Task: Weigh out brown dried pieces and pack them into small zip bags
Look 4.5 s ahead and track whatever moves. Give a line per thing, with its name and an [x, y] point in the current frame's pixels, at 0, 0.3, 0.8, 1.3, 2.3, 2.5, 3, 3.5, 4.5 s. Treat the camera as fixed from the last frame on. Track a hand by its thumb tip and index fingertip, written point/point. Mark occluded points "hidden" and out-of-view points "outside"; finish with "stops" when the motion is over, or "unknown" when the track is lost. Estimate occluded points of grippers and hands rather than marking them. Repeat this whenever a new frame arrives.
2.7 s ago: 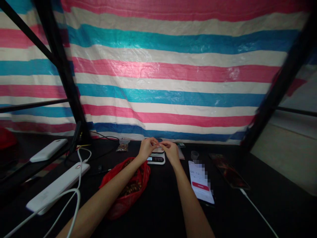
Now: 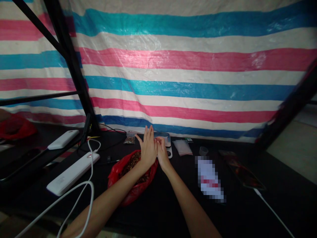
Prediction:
small clear plastic cup: [204, 151] [204, 151] [204, 151] [204, 151] [204, 151] [204, 151] [204, 151] [184, 154] [137, 159]
left hand: [156, 140]/[155, 127] [155, 141]/[154, 127] [155, 142]/[153, 127] [154, 143]/[151, 126] [151, 145]/[154, 128] [151, 145]/[156, 130] [153, 144]/[157, 131] [150, 141]/[149, 133] [121, 171]/[119, 162]
right hand: [158, 141]/[156, 140] [158, 142]/[156, 139] [158, 142]/[157, 139] [157, 143]/[156, 139] [154, 148]/[153, 140] [154, 148]/[153, 141] [155, 148]/[153, 141] [197, 146]/[202, 140] [140, 163]/[136, 158]

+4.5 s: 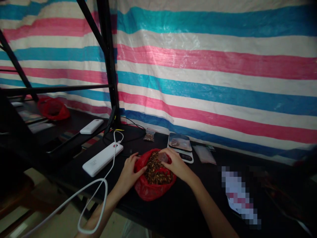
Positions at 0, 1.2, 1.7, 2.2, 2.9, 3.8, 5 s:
small clear plastic cup: [163, 157] [160, 162] [187, 145] [207, 140] [199, 138] [189, 142] [162, 164]
left hand: [145, 166]/[142, 157] [146, 154]/[148, 151] [151, 149]/[158, 139] [189, 149]/[190, 140] [190, 145]/[190, 138] [178, 142]/[180, 132] [149, 177]/[137, 164]
right hand: [164, 162]/[160, 156] [154, 167]/[151, 155] [184, 144]/[184, 137] [205, 141]/[204, 139] [195, 140]/[195, 132] [184, 143]/[185, 139] [159, 168]/[154, 161]

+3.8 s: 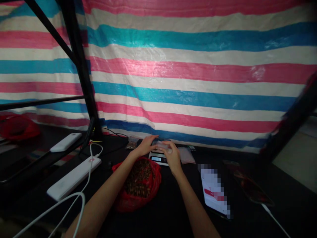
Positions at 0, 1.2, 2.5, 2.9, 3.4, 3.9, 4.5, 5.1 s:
small clear zip bag: [158, 146] [159, 147] [159, 147] [159, 147] [165, 149] [166, 148] [161, 150] [160, 152]
small clear plastic cup: [161, 146] [138, 174] [132, 169] [145, 152] [175, 141] [174, 140] [170, 141] [167, 142]
left hand: [158, 147]/[159, 137] [124, 190]/[114, 178] [117, 187]/[103, 185] [131, 173]/[116, 160] [168, 151]/[170, 137] [170, 151]/[170, 143] [167, 147]/[169, 141] [167, 149]/[168, 143]
right hand: [161, 148]/[162, 144] [137, 178]/[132, 172] [135, 173]/[133, 164] [150, 154]/[148, 146] [179, 142]/[176, 138] [177, 142]/[178, 138] [173, 142]/[176, 134] [169, 143]/[169, 136]

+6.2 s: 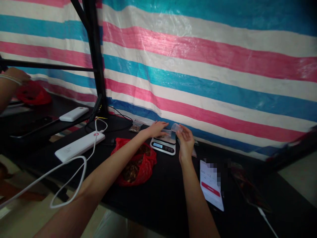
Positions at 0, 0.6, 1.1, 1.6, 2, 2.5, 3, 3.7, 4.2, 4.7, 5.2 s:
small clear zip bag: [165, 134] [165, 134] [165, 134] [165, 134] [165, 134] [165, 134] [167, 133] [156, 123] [156, 124] stops
small clear plastic cup: [176, 128] [146, 145] [134, 153] [133, 154] [133, 149] [166, 132] [180, 132] [165, 114] [163, 116] stops
left hand: [168, 135]/[170, 125] [122, 163]/[112, 149] [122, 161]/[115, 150] [123, 162]/[118, 151] [122, 163]/[118, 152] [151, 131]/[154, 125] [169, 136]/[169, 133] [157, 121]/[162, 119] [157, 122]/[162, 121] [158, 123]/[162, 121] [159, 125]/[163, 121]
right hand: [178, 132]/[182, 127] [148, 149]/[144, 140] [136, 156]/[130, 150] [134, 157]/[131, 150] [138, 151]/[136, 144] [169, 134]/[167, 130] [184, 134]/[182, 133] [170, 114]/[170, 112] [166, 116]/[165, 114] stops

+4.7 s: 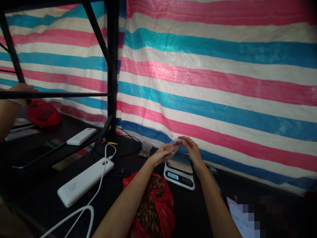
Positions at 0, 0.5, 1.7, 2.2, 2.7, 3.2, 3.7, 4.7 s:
small clear zip bag: [171, 151] [172, 152] [163, 148] [150, 144] [162, 142] [158, 145] [171, 148] [177, 167]
small clear plastic cup: [177, 142] [178, 143] [180, 140] [180, 141] [204, 159] [229, 185] [230, 186] [235, 188]
left hand: [173, 149]/[176, 146] [175, 151]/[177, 146] [168, 144]/[167, 140] [156, 139]/[152, 136] [165, 142]/[165, 138] [164, 142]/[162, 137] [177, 151]/[175, 142] [179, 166]/[182, 162]
right hand: [182, 141]/[179, 138] [182, 141]/[179, 138] [183, 141]/[182, 137] [183, 142]/[183, 140] [206, 160]/[202, 154] [231, 187]/[231, 188] [205, 163]/[202, 155] [185, 162]/[183, 160]

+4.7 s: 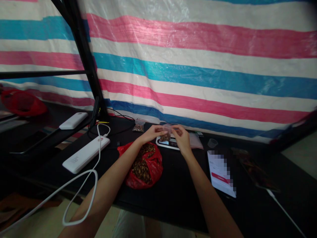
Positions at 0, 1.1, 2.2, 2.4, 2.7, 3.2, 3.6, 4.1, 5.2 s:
small clear plastic cup: [212, 143] [212, 143] [212, 143] [212, 143] [210, 142] [144, 145] [142, 151] [141, 155] [155, 143]
left hand: [167, 133]/[170, 130] [152, 121]/[155, 124] [152, 121]/[155, 124] [153, 122]/[156, 125] [152, 125]/[153, 127] [135, 151]/[135, 143] [133, 146]/[133, 149] [130, 142]/[130, 147] [125, 144]/[125, 139]
right hand: [173, 129]/[172, 128] [190, 127]/[189, 127] [203, 133]/[214, 128] [202, 141]/[216, 136] [205, 139]/[212, 136] [147, 148]/[145, 140] [146, 154]/[139, 145] [140, 160]/[138, 152] [157, 139]/[153, 133]

